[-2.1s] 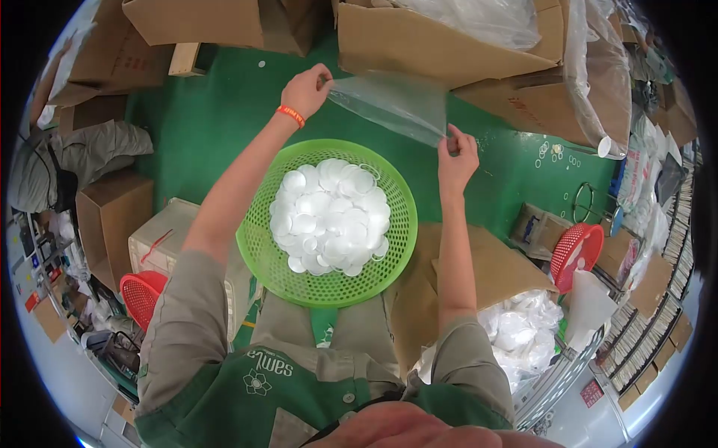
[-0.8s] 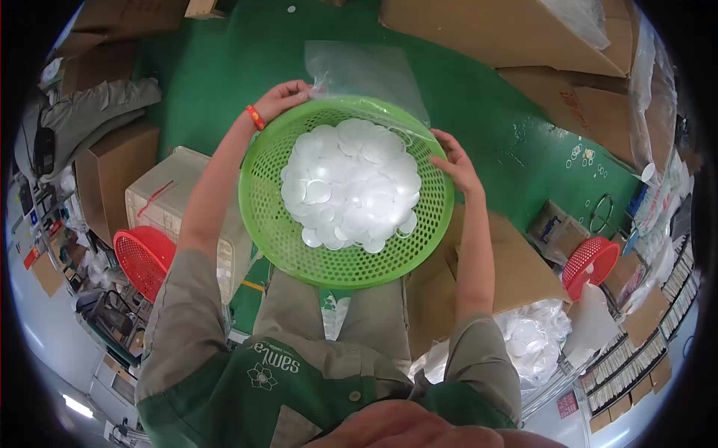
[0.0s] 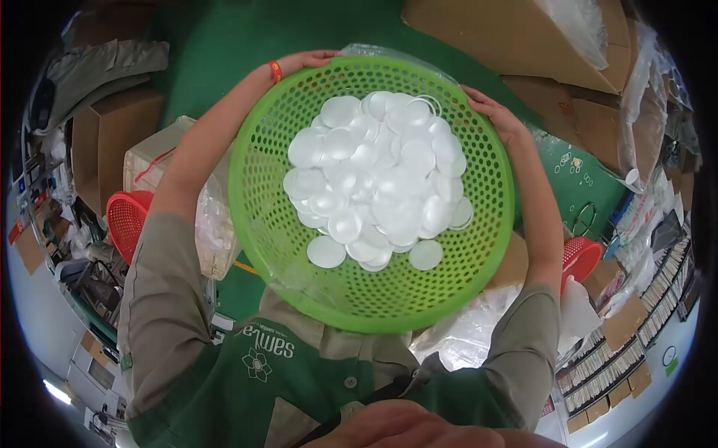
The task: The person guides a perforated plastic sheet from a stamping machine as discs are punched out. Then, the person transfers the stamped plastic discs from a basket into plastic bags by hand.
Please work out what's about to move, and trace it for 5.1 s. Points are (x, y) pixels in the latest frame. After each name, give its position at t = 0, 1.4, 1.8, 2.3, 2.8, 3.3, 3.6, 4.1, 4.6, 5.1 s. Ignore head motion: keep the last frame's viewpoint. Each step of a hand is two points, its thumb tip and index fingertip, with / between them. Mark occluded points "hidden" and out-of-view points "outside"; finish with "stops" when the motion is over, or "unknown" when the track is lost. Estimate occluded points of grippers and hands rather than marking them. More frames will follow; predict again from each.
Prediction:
green plastic basket: (371, 195) (322, 305) (324, 308) (327, 307) (311, 306) (330, 306) stops
clear plastic bag: (387, 55) (301, 159) (294, 172) (302, 180) (282, 188) (310, 202) (312, 209) (311, 202) (310, 204) (317, 200)
pile of white plastic discs: (377, 179) (319, 263) (315, 257) (318, 250) (304, 242) (327, 257) (329, 254) (328, 256) (331, 248) (332, 250)
left hand: (333, 62)/(344, 59) (276, 212)/(282, 211) (273, 223)/(281, 218) (276, 223)/(284, 219) (253, 212)/(260, 210) (288, 229)/(295, 228) (291, 229)/(297, 229) (290, 239)/(295, 238) (293, 229)/(300, 226) (297, 232)/(304, 230)
right hand: (470, 102)/(458, 89) (359, 213)/(357, 208) (345, 208)/(345, 205) (352, 213)/(350, 212) (341, 199)/(338, 198) (359, 218)/(357, 220) (363, 219)/(360, 219) (360, 228)/(360, 229) (360, 217)/(358, 217) (364, 223)/(363, 222)

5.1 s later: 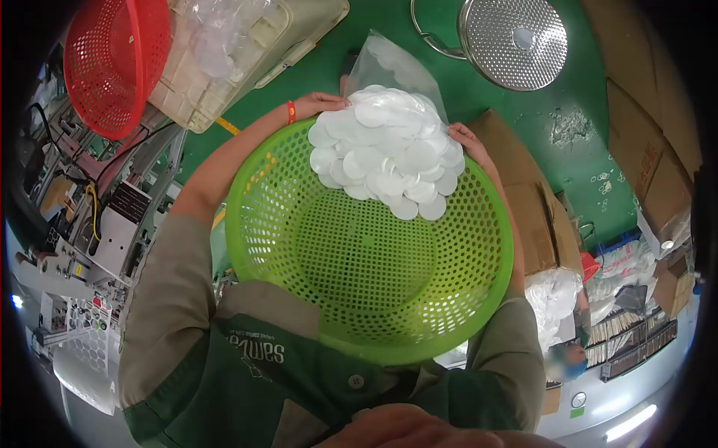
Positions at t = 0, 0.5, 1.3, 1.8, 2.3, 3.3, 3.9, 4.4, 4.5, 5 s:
green plastic basket: (368, 241) (369, 244) (371, 238) (372, 245) (374, 246) (377, 242) (409, 245) (546, 44) (549, 46) (630, 166)
clear plastic bag: (395, 71) (393, 74) (390, 70) (401, 82) (402, 86) (389, 97) (357, 58) (366, 121) (376, 158) hidden
pile of white plastic discs: (386, 150) (385, 143) (390, 137) (395, 142) (401, 139) (389, 105) (378, 104) (364, 102) (364, 141) hidden
left hand: (342, 105)/(350, 106) (338, 108)/(347, 107) (338, 102)/(345, 102) (347, 109)/(353, 111) (347, 113)/(354, 116) (344, 120)/(346, 123) (340, 100)/(349, 98) (291, 126)/(300, 121) (272, 163)/(285, 157) unknown
right hand: (450, 133)/(447, 131) (446, 135)/(445, 132) (444, 126)/(443, 124) (451, 140)/(450, 141) (451, 135)/(450, 135) (443, 147)/(439, 149) (528, 200)/(517, 184) (559, 144)/(567, 137) (562, 147)/(571, 146) unknown

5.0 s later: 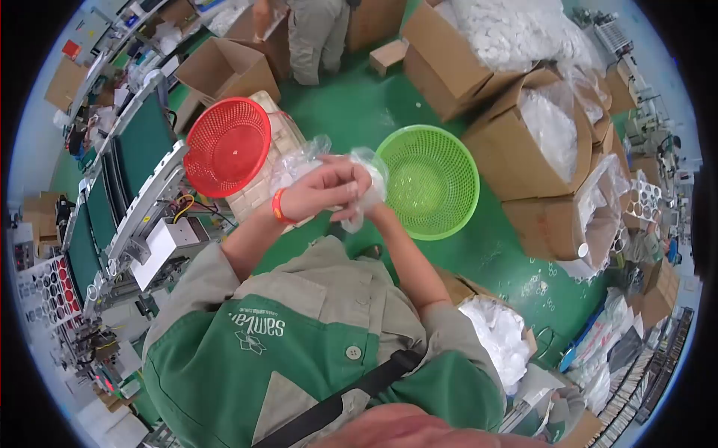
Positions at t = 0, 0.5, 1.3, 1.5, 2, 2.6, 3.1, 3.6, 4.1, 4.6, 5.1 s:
clear plastic bag: (363, 185) (331, 206) (349, 211) (368, 229) (448, 228) (491, 215) (431, 241) (413, 264) (430, 266) (444, 234) (436, 236)
pile of white plastic discs: hidden hidden hidden hidden (459, 220) (496, 211) hidden hidden hidden hidden hidden
left hand: (356, 189)/(362, 196) (350, 205)/(371, 170) (363, 226)/(374, 207) (373, 253)/(407, 208) (429, 269)/(435, 271) (442, 271)/(443, 269) (419, 260)/(464, 236) (426, 247)/(456, 226) (427, 261)/(438, 252) (429, 267)/(442, 258) (426, 263)/(443, 263)
right hand: (337, 182)/(327, 159) (314, 197)/(314, 163) (398, 230)/(401, 215) (394, 207)/(382, 213) (448, 231)/(438, 221) (447, 235)/(442, 236) (434, 261)/(445, 247) (434, 273)/(462, 238) (425, 272)/(434, 268) (449, 258)/(447, 257) (448, 260)/(449, 259)

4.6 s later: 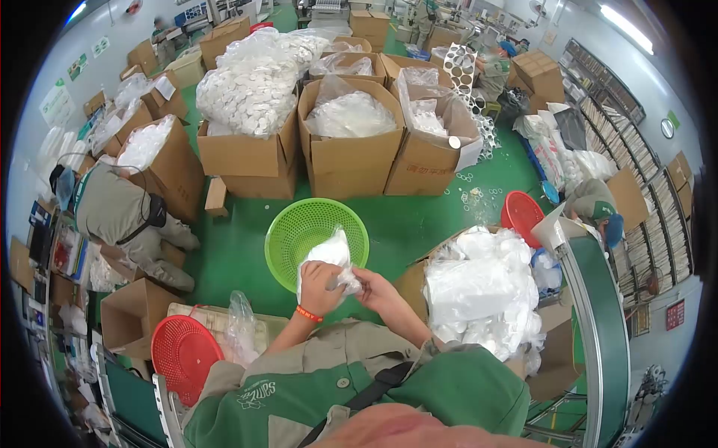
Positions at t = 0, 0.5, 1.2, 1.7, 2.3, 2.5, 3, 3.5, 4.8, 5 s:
clear plastic bag: (329, 261) (327, 268) (332, 276) (341, 292) (331, 287) (343, 282) (411, 309) (449, 336) (451, 235) (415, 233)
plastic bag filled with white discs: (471, 289) (471, 289) (471, 289) (471, 289) (471, 289) (471, 289) (471, 289) (471, 289) (533, 288) (508, 266)
left hand: (343, 286)/(339, 273) (340, 287)/(344, 275) (335, 277)/(332, 265) (348, 284)/(347, 282) (332, 267)/(340, 265) (333, 269)/(344, 267) (394, 337)/(418, 300) (446, 372)/(446, 363) (438, 231)/(434, 220) (401, 235)/(394, 225)
right hand: (353, 267)/(351, 269) (354, 270)/(356, 268) (351, 276)/(360, 256) (355, 265)/(363, 255) (350, 272)/(349, 259) (342, 280)/(346, 257) (384, 325)/(391, 325) (479, 384)/(488, 387) (571, 278)/(569, 284) (547, 257)/(543, 261)

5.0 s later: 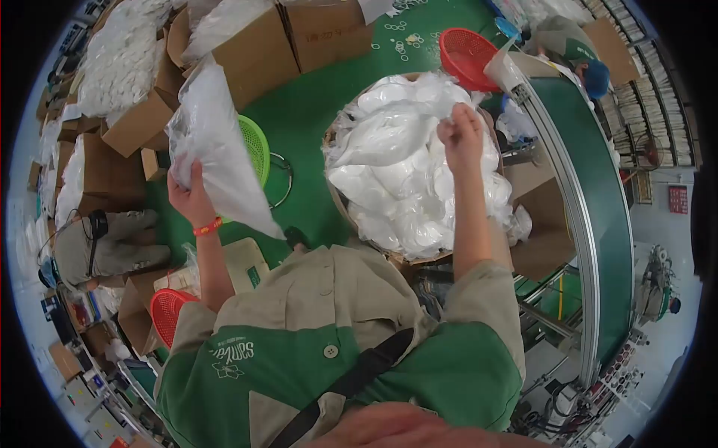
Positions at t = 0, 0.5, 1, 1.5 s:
clear plastic bag: (219, 146) (201, 199) (205, 205) (299, 187)
plastic bag filled with white discs: (387, 134) (341, 125) stops
left hand: (195, 161)/(186, 154) (182, 217)/(174, 211) (191, 231)/(181, 225) (265, 212)/(262, 194)
right hand: (460, 107)/(454, 115) (358, 138)/(376, 114) (342, 162)/(332, 138) (334, 200)/(350, 157)

